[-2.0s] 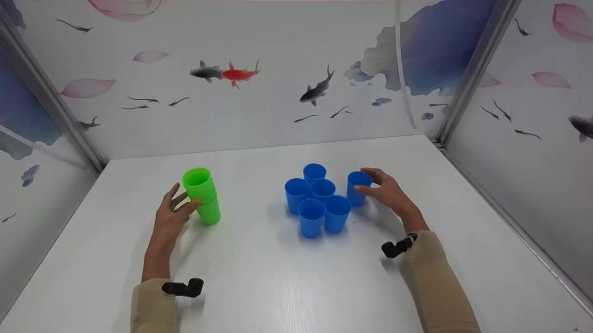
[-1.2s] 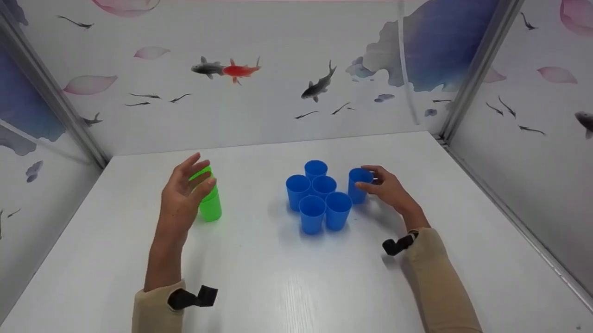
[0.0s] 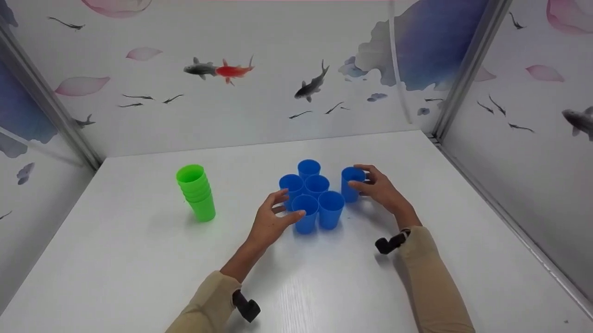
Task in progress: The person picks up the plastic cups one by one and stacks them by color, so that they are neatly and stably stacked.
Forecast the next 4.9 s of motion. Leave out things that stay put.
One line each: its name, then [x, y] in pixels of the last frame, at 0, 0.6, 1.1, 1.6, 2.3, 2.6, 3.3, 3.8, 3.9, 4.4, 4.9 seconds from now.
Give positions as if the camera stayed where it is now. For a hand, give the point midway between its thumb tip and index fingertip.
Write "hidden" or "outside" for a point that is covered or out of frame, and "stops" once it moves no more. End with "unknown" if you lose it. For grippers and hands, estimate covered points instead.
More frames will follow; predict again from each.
blue plastic cup: [305, 214] [305, 213] [304, 211] [310, 189] [331, 157] [335, 150] [350, 156] [353, 164] [353, 164] [352, 178] [351, 179]
left hand: [300, 201] [308, 207] [307, 204] [312, 181] [334, 149] [338, 143] [352, 150] [355, 158] [355, 159] [354, 164] [330, 148]

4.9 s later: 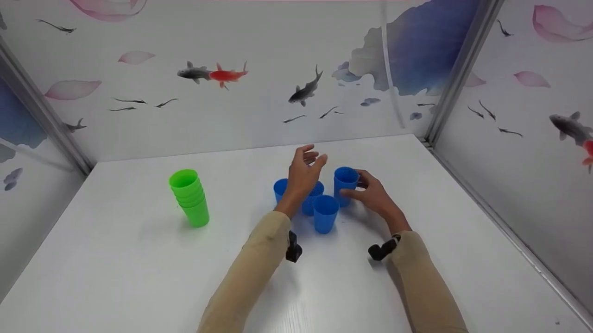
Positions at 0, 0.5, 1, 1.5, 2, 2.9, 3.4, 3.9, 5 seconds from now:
blue plastic cup: [281, 191] [281, 191] [281, 191] [281, 191] [284, 196] [284, 162] [304, 150] [331, 151] [348, 175]
left hand: [324, 152] [286, 156] [287, 171] [290, 186] [291, 187] [289, 153] [309, 139] [334, 141] [352, 155]

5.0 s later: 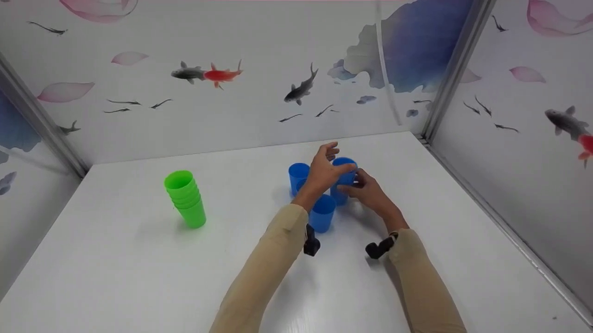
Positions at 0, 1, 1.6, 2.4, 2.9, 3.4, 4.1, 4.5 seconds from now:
left hand: [348, 153] [336, 177] [325, 197] [318, 205] [320, 208] [324, 208] stops

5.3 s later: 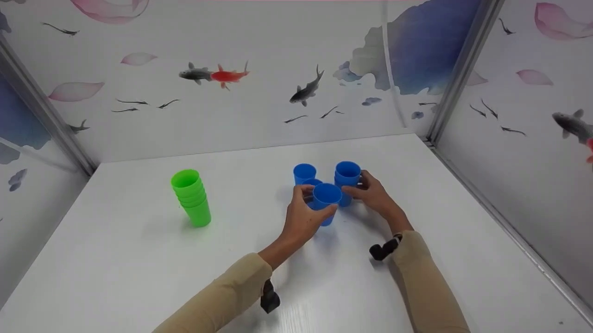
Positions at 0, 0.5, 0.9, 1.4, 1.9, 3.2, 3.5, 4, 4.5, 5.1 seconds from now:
blue plastic cup: [326, 203] [332, 187] [337, 173] [343, 156] [348, 152] [347, 160] [348, 172] stops
left hand: [329, 195] [334, 178] [339, 163] [345, 148] [350, 144] [349, 153] [345, 155] [315, 152] [300, 160] [300, 176]

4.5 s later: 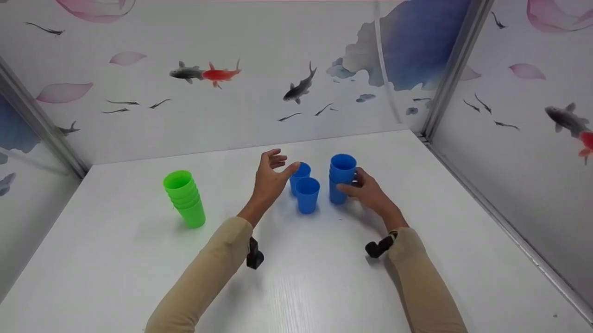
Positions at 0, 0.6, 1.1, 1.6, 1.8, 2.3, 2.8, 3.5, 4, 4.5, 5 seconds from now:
blue plastic cup: [308, 195] [308, 195] [308, 195] [307, 195] [308, 195] [309, 195] [311, 185] [323, 150] [343, 142] [346, 147] [342, 164]
left hand: [294, 158] [294, 174] [299, 183] [308, 186] [310, 186] [312, 186] [313, 175] [326, 139] [346, 130] [349, 137] [345, 143]

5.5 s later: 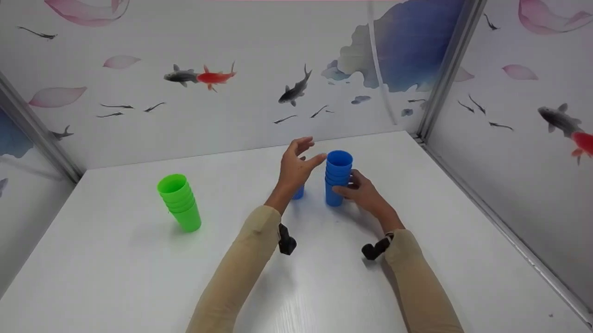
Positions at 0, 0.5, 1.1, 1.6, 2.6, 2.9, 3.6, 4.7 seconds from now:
blue plastic cup: [298, 191] [298, 191] [298, 191] [295, 183] [287, 176] [288, 168] [297, 145] [337, 143]
left hand: [322, 147] [302, 156] [299, 171] [298, 174] [290, 167] [290, 161] [301, 135] [337, 131]

